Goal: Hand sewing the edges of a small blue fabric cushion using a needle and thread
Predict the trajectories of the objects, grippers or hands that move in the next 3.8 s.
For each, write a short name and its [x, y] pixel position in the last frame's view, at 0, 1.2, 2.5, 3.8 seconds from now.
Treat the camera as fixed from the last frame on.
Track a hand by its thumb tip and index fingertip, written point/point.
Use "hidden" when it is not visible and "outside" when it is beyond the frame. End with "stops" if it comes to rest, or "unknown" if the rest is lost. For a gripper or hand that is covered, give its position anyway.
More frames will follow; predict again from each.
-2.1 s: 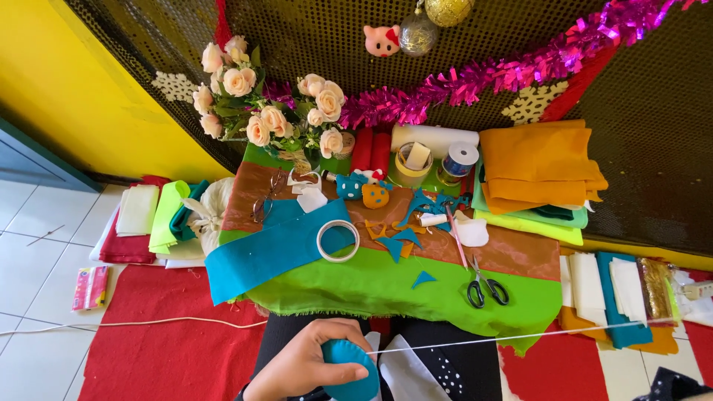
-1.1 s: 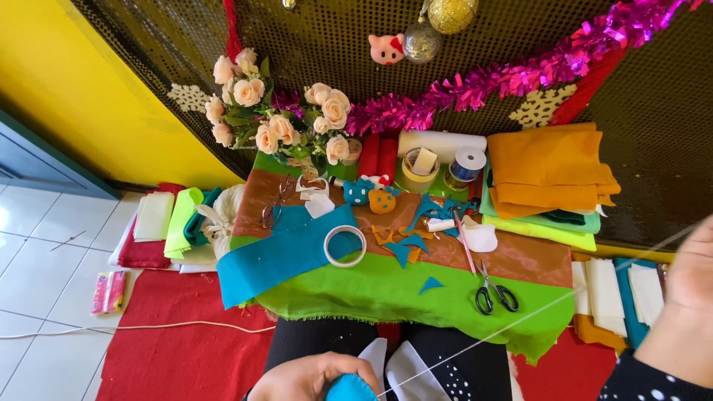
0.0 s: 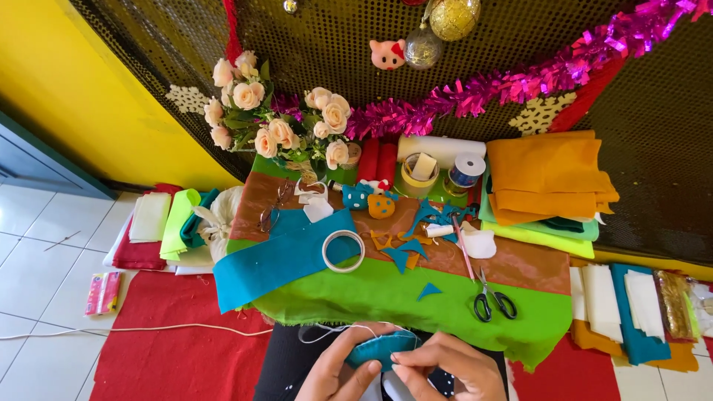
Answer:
needle with white thread: [372, 333] [361, 336] [366, 349] [369, 348]
left hand: [382, 366]/[386, 335] [383, 370]/[393, 349] [390, 370]/[397, 357] [396, 383]/[400, 372]
right hand: [404, 375]/[398, 368] [401, 387]/[393, 375] [397, 386]/[397, 382] [397, 382]/[394, 373]

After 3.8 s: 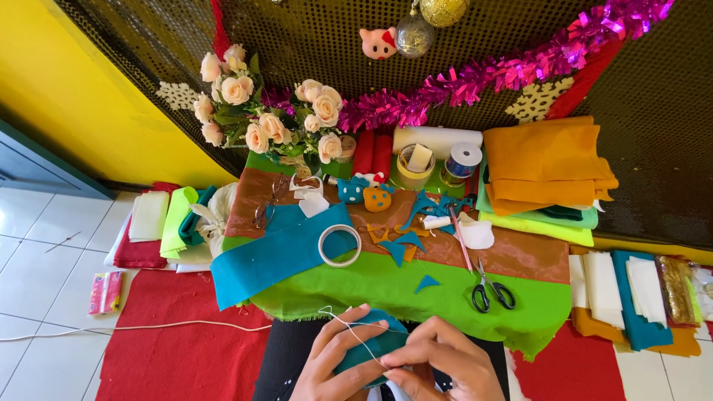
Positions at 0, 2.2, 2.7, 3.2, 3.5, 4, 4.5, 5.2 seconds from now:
small round blue felt cushion: [373, 343] [364, 333] [377, 363] [369, 361] [354, 331] [321, 299] [327, 310] [326, 318]
needle with white thread: [362, 343] hidden hidden [542, 246] [508, 242] [489, 267] [482, 299] [482, 306]
left hand: [390, 377]/[395, 366] [365, 352]/[378, 334] [378, 384]/[391, 353] [366, 394]/[372, 342] [360, 362]/[346, 308] [309, 308]/[316, 292] [320, 314]/[318, 289] [322, 312]/[317, 293]

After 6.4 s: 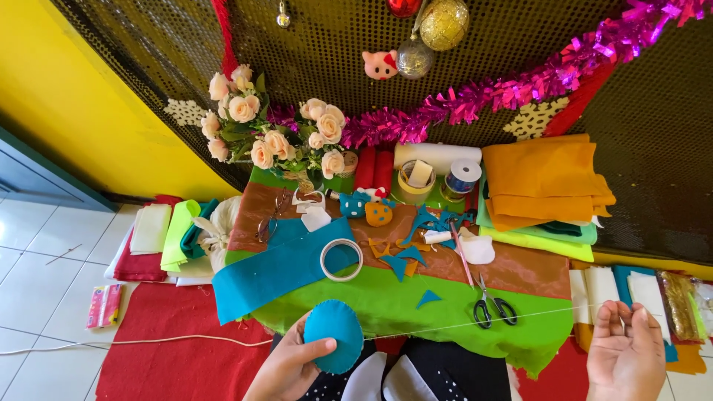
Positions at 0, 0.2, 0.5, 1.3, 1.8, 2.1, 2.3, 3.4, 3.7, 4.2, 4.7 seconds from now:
small round blue felt cushion: [334, 335] [336, 337] [335, 338] [342, 341] [341, 336] [336, 327] [336, 336] [336, 354] [335, 369] [345, 397] [356, 397]
needle with white thread: [485, 322] [485, 323] [485, 322] [485, 311] [486, 309] [478, 302] [478, 308] [480, 320] [479, 338] [470, 344] [469, 322]
left hand: [332, 339]/[325, 315] [332, 337]/[325, 315] [334, 339]/[324, 310] [339, 349]/[334, 311] [342, 345]/[330, 310] [336, 334]/[322, 304] [333, 344]/[331, 311] [332, 357]/[340, 323] [333, 368]/[334, 337] outside/[370, 376] outside/[394, 375]
right hand: [647, 315]/[637, 307] [648, 316]/[639, 307] [652, 314]/[644, 306] [644, 311]/[635, 305] [640, 312]/[633, 308] [631, 309]/[623, 305] [629, 309]/[622, 305] [626, 306]/[620, 300] [635, 309]/[627, 305] [595, 298]/[590, 295] [577, 297]/[572, 293]

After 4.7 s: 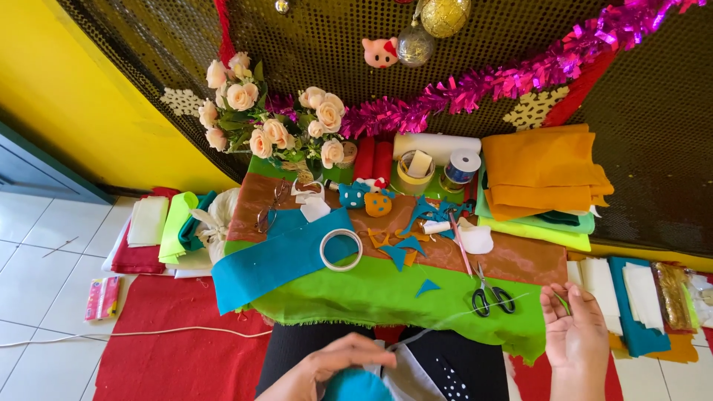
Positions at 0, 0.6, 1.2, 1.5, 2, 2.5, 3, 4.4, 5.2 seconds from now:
small round blue felt cushion: [356, 388] [369, 362] [368, 371] [371, 372] [379, 371] [379, 369] [375, 369] [374, 370] [366, 365]
needle with white thread: [468, 313] [397, 312] [380, 349] [374, 352] [369, 352] [369, 356] [367, 357] [369, 361] [372, 367]
left hand: [371, 392]/[394, 365] [389, 388]/[377, 325] [384, 386]/[379, 348] [386, 388]/[381, 353] [387, 389]/[382, 366] [388, 387]/[380, 369] [386, 390]/[385, 375] outside/[384, 382] [378, 377]/[365, 360]
right hand: [575, 288]/[571, 284] [442, 378]/[442, 373] [398, 397]/[399, 388] [393, 399]/[395, 395] outside/[394, 396] outside/[394, 398] outside/[393, 396] outside/[402, 398] [419, 395]/[414, 380]

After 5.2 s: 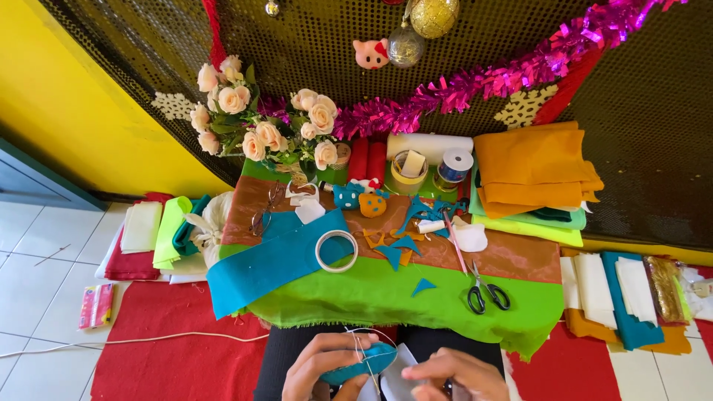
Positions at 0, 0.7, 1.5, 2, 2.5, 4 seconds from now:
small round blue felt cushion: [362, 364] [373, 384] [366, 378] [346, 352] [347, 351] [363, 395]
needle with white thread: [368, 365] [381, 357] [435, 350] [501, 347] [501, 345] [389, 394]
left hand: [374, 376]/[361, 359] [388, 395]/[381, 382] [371, 388]/[382, 363] [350, 358]/[359, 338] [352, 360]/[358, 338] [366, 398]/[370, 380]
right hand: [416, 393]/[410, 377] [390, 370]/[399, 369] [485, 312]/[473, 308] [660, 351]/[650, 341] [644, 355]/[634, 353] [449, 393]/outside

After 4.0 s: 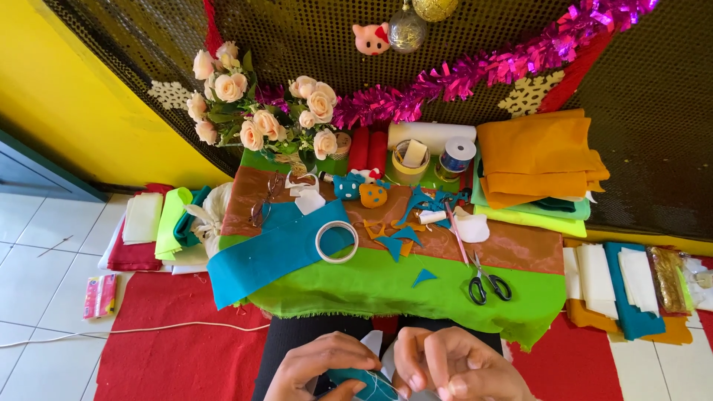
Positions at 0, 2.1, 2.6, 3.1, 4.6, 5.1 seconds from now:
small round blue felt cushion: [363, 385] [331, 321] [342, 353] [328, 382] [372, 343] [374, 340]
needle with white thread: [390, 384] hidden hidden [480, 318] [356, 339] [353, 343]
left hand: [366, 388]/[370, 370] [339, 327]/[340, 316] [352, 359]/[354, 350] [320, 392]/[346, 373] [382, 360]/[385, 332] [377, 361]/[384, 333]

